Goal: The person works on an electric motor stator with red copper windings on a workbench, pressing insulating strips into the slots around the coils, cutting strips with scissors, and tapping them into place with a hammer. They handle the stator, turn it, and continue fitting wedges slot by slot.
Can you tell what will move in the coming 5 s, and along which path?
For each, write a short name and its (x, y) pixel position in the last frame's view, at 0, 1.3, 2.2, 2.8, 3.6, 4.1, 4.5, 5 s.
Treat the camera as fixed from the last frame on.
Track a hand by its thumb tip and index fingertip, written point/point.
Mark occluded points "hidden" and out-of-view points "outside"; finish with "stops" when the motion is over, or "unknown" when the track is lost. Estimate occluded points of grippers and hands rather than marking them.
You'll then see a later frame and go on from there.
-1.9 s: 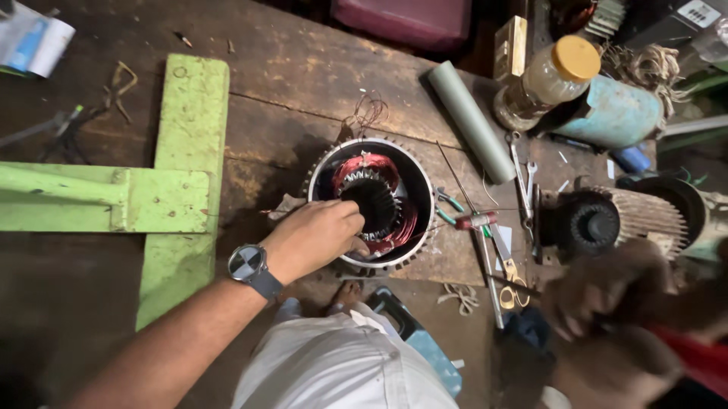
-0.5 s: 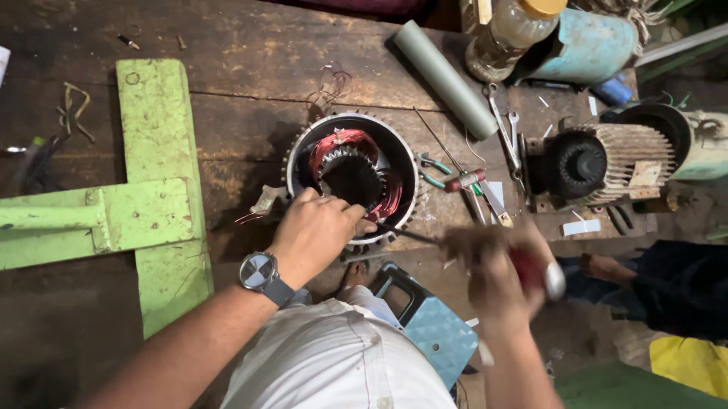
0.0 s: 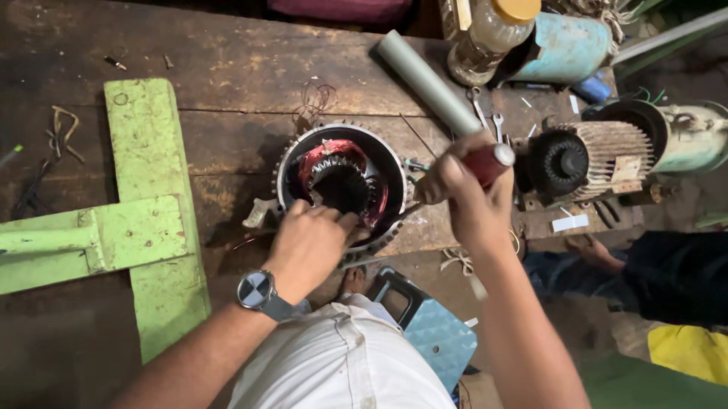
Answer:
long red-handled screwdriver: (449, 185) (479, 288) (579, 268) (564, 190) (493, 176) (499, 180) stops
left hand: (361, 233)/(352, 220) (346, 235)/(364, 209) (349, 242)/(330, 218) (341, 247)/(328, 211) (247, 277)/(231, 274) (359, 230)/(352, 205) (353, 224)/(333, 220) (342, 228)/(335, 216)
right hand: (430, 151)/(440, 146) (522, 301)/(506, 293) (640, 255)/(600, 261) (579, 200)/(596, 187) (502, 208)/(508, 200) (408, 244)/(398, 217) (373, 215)/(374, 191) (376, 240)/(368, 198)

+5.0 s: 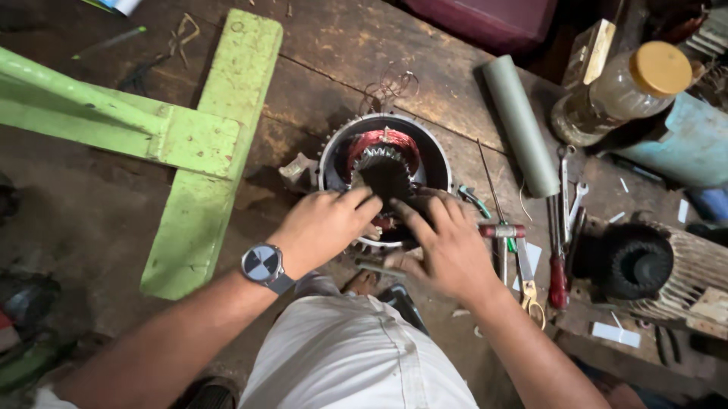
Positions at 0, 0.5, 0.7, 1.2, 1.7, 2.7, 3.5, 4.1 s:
motor stator with red copper windings: (383, 182) (383, 185) (383, 185) (382, 183) (362, 182) (374, 181) (380, 191) (393, 181)
left hand: (367, 222)/(366, 208) (370, 231)/(364, 214) (368, 230)/(360, 222) (386, 224)/(380, 219) (330, 232)/(354, 221) (334, 205)/(340, 187) (376, 151)/(389, 98) (389, 179)/(378, 142)
right hand: (394, 251)/(406, 205) (383, 261)/(402, 212) (385, 264)/(403, 215) (382, 267)/(402, 216) (373, 270)/(393, 217) (366, 280)/(395, 212) (367, 281)/(395, 213) (363, 274)/(386, 213)

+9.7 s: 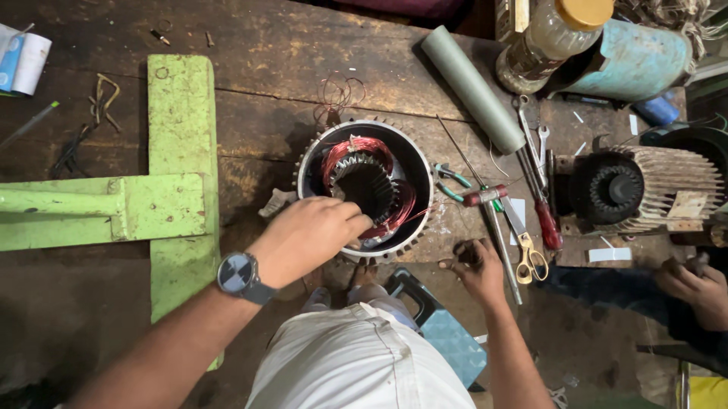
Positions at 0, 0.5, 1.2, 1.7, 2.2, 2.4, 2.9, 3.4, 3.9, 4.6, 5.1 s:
left hand: (352, 236)/(361, 229) (370, 230)/(370, 230) (356, 248)/(360, 221) (360, 251)/(354, 222) (352, 250)/(330, 211) (352, 242)/(325, 210) (349, 238)/(322, 213) (349, 237)/(323, 213) (350, 242)/(326, 217) (355, 248)/(328, 216) (267, 251)/(259, 247)
right hand: (437, 262)/(457, 250) (438, 264)/(458, 251) (444, 267)/(465, 252) (447, 268)/(463, 251) (443, 262)/(458, 235) (440, 255)/(453, 238) (441, 242)/(449, 230) (441, 225)/(451, 216) (445, 223)/(451, 217) (452, 223)/(460, 221) (454, 220)/(460, 224)

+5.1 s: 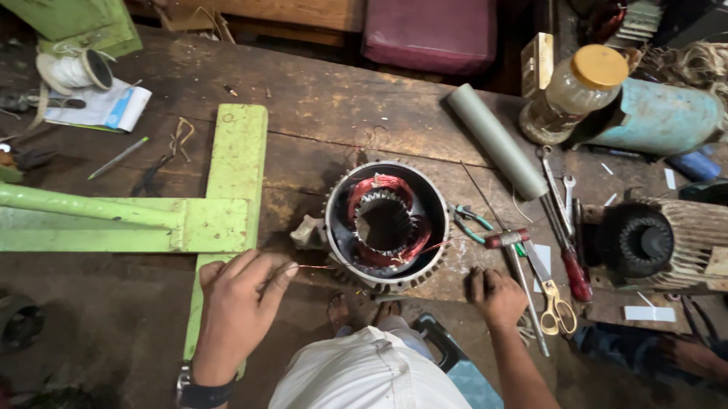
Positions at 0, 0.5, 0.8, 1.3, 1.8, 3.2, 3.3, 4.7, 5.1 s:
white cloth tape strip: hidden hidden hidden hidden hidden (296, 41) (311, 75) hidden (560, 332)
left hand: (293, 271)/(286, 267) (280, 273)/(276, 269) (277, 270)/(272, 265) (276, 247)/(269, 245) (248, 198)/(234, 178) (301, 57)/(279, 32) (319, 77)/(299, 53) (292, 106)/(287, 82) (534, 340)/(558, 282)
right hand: (475, 263)/(481, 267) (472, 265)/(482, 266) (472, 263)/(482, 265) (471, 260)/(481, 265) (469, 259)/(482, 254) (475, 288)/(483, 290) (482, 297)/(489, 296) outside (601, 389)/(578, 364)

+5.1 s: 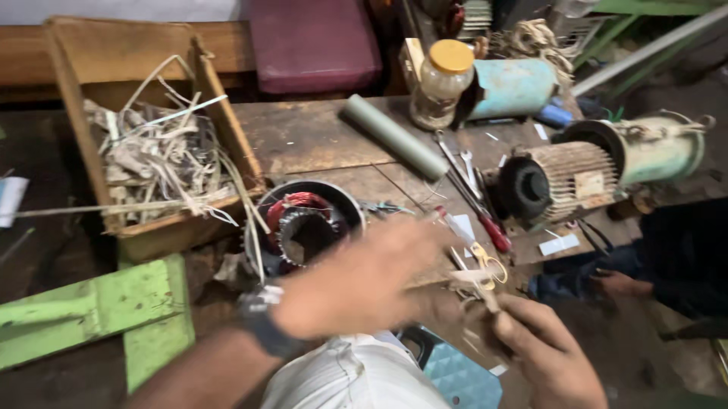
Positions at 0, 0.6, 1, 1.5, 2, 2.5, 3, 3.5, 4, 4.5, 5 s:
brass-handled scissors: (480, 252) (480, 252) (476, 256) (513, 273) (504, 241) (584, 206) (539, 244) (529, 239) (561, 257) (552, 249) (515, 256)
white cloth tape strip: (478, 284) (451, 305) (482, 271) (482, 252) (501, 248) (523, 255) (465, 249) (512, 267) (474, 274) (483, 280) (489, 285)
left hand: (427, 293)/(436, 239) (420, 274)/(409, 274) (478, 279)/(478, 267) (480, 257)/(477, 250) (507, 224)/(503, 219) (503, 270)/(490, 277) (447, 231)/(438, 226) (526, 293)/(511, 256) (434, 267)/(418, 258) (486, 274)/(475, 269) (502, 289)/(488, 269)
right hand: (518, 319)/(499, 305) (526, 331)/(521, 326) (486, 280)/(494, 262) (513, 299)/(505, 294) (491, 293)/(486, 272) (558, 230)/(547, 225) (518, 269)/(510, 267) (519, 270)/(509, 265) (542, 274)/(537, 273) (531, 287)/(528, 278) (495, 304)/(495, 279)

